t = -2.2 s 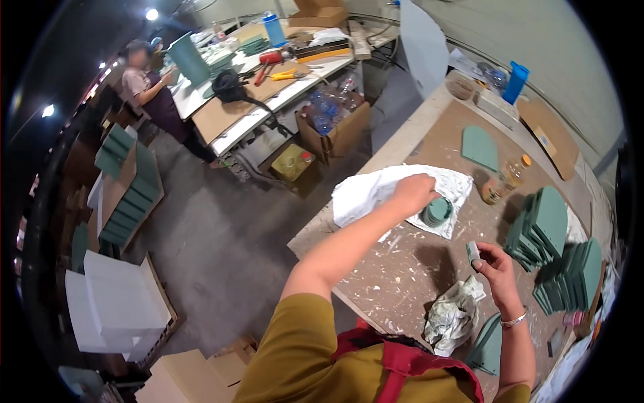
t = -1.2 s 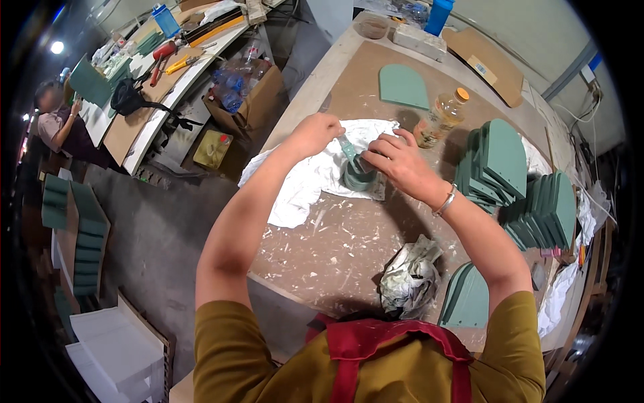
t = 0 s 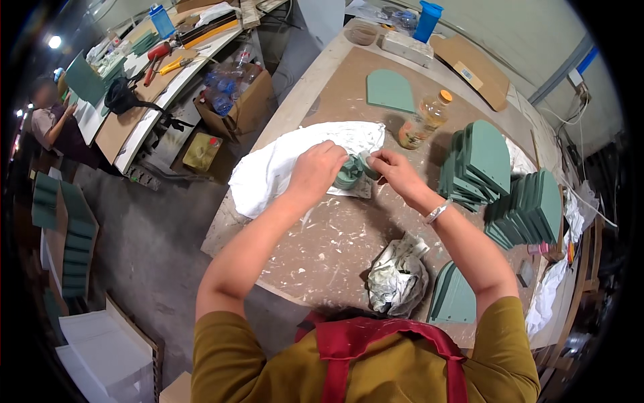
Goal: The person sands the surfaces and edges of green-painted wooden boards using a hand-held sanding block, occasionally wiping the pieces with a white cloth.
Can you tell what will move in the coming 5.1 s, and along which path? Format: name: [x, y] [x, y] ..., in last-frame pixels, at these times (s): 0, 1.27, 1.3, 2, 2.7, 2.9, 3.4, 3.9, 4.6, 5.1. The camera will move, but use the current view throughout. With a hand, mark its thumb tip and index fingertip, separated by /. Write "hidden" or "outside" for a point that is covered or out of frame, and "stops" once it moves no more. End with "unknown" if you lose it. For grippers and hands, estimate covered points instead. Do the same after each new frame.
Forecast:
small gray-green sanding block: [369, 166] [396, 196] [413, 200] [486, 279] [432, 311] [431, 308] [441, 265] [444, 272] [444, 280] [448, 264]
left hand: [345, 161]/[340, 159] [340, 155]/[337, 149] [338, 155]/[335, 146] [450, 335]/[467, 315] [455, 322]/[470, 306] [455, 322]/[469, 307] [454, 324]/[468, 309] stops
right hand: [368, 157]/[368, 166] [412, 190]/[397, 190] [428, 196]/[411, 195] [488, 286]/[487, 270] [440, 311]/[435, 307] [440, 308]/[432, 306] [447, 266]/[438, 261] [449, 279]/[443, 273] [450, 283]/[447, 277] [453, 268]/[450, 265]

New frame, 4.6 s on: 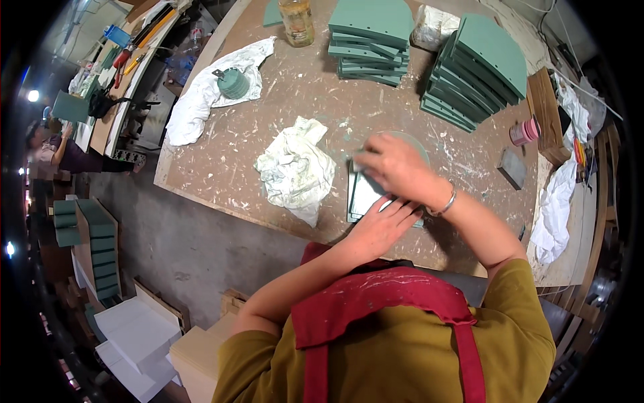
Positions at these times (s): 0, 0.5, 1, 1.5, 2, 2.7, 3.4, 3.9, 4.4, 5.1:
small gray-green sanding block: [358, 164] [360, 145] [357, 156] [372, 132] [405, 132] [429, 154] [426, 224] [446, 191] [434, 189] [370, 133]
left hand: [401, 233]/[419, 209] [403, 236]/[419, 210] [402, 236]/[419, 212] [406, 226]/[420, 202] [405, 224]/[419, 201] [402, 217]/[413, 193] [394, 203]/[408, 180] [381, 191]/[406, 167] [379, 197]/[401, 169] [390, 202]/[405, 182]
right hand: [371, 169]/[359, 160] [371, 150]/[365, 147] [367, 156]/[359, 151] [379, 137]/[372, 130] [408, 134]/[406, 128] [430, 156]/[436, 150] [424, 230]/[434, 223] [443, 199]/[452, 185] [437, 204]/[439, 184] [375, 137]/[377, 130]

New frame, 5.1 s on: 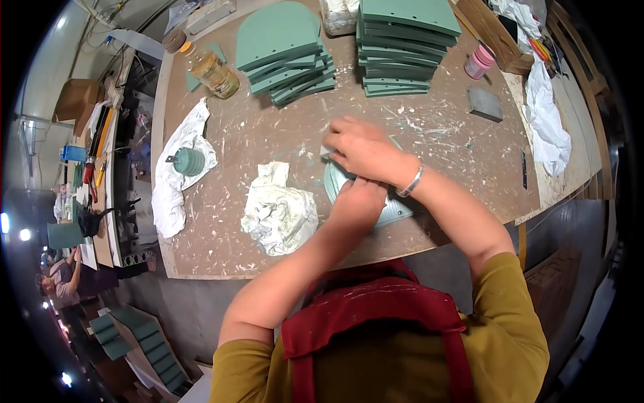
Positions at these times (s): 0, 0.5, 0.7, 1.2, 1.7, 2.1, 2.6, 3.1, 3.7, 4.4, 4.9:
small gray-green sanding block: [328, 149] [367, 124] [430, 131] [371, 238] [348, 232] [429, 216] [361, 232] [339, 250] [345, 230] [350, 215] [349, 228]
green arch-shaped wooden board: [368, 181] [368, 181] [368, 181] [368, 181] [368, 181] [368, 181] [368, 181] [375, 182] [379, 179] stops
left hand: [379, 203]/[384, 177] [379, 204]/[383, 173] [372, 203]/[379, 173] [369, 202]/[384, 171] [372, 202]/[385, 173] [372, 202]/[385, 172] [373, 199]/[385, 172] [375, 200]/[384, 175] [372, 188]/[388, 168] [371, 165]/[390, 166] [376, 168]/[391, 168]
right hand: [335, 151]/[334, 143] [375, 128]/[376, 122] [427, 145]/[429, 125] [370, 247]/[372, 226] [352, 242]/[352, 225] [422, 224]/[435, 207] [361, 242]/[366, 224] [342, 258]/[343, 241] [347, 241]/[349, 223] [355, 228]/[353, 210] [356, 237]/[352, 223]

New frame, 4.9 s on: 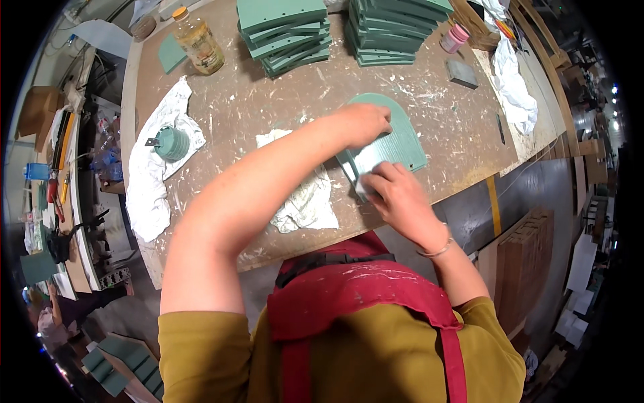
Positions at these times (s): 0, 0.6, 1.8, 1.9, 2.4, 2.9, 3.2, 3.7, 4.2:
small gray-green sanding block: [364, 186] [378, 123] [331, 138] [331, 135] [332, 100] [345, 102] [369, 83] [389, 91] [408, 107]
left hand: [374, 131]/[386, 130] [415, 186]/[408, 150] [408, 183]/[405, 157] [409, 183]/[405, 157] [403, 166]/[397, 140] [396, 165]/[392, 140] [397, 166]/[392, 140] [399, 167]/[394, 140] [324, 166]/[309, 138]
right hand: [373, 194]/[368, 180] [393, 130]/[376, 116] [347, 131]/[340, 137] [344, 124]/[334, 134] [341, 97]/[330, 97] [349, 101]/[344, 97] [371, 83]/[367, 78] [392, 92]/[387, 84] [415, 113]/[404, 103]

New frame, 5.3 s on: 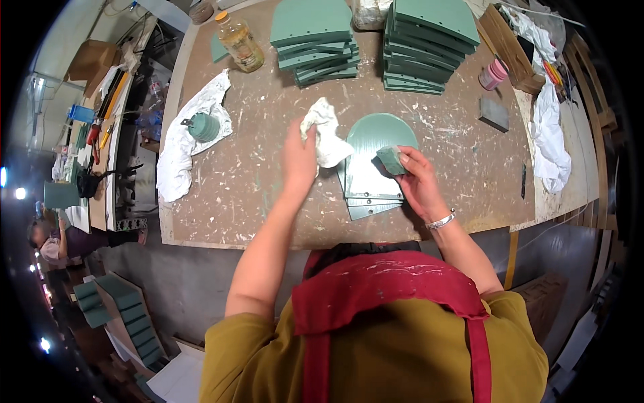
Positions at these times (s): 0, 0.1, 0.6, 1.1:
crumpled stained white cloth: [325, 134] [350, 131] [361, 124] [373, 124]
left hand: [313, 128]/[305, 119] [342, 129]/[329, 115] [358, 119]/[346, 109] [370, 125]/[360, 113]

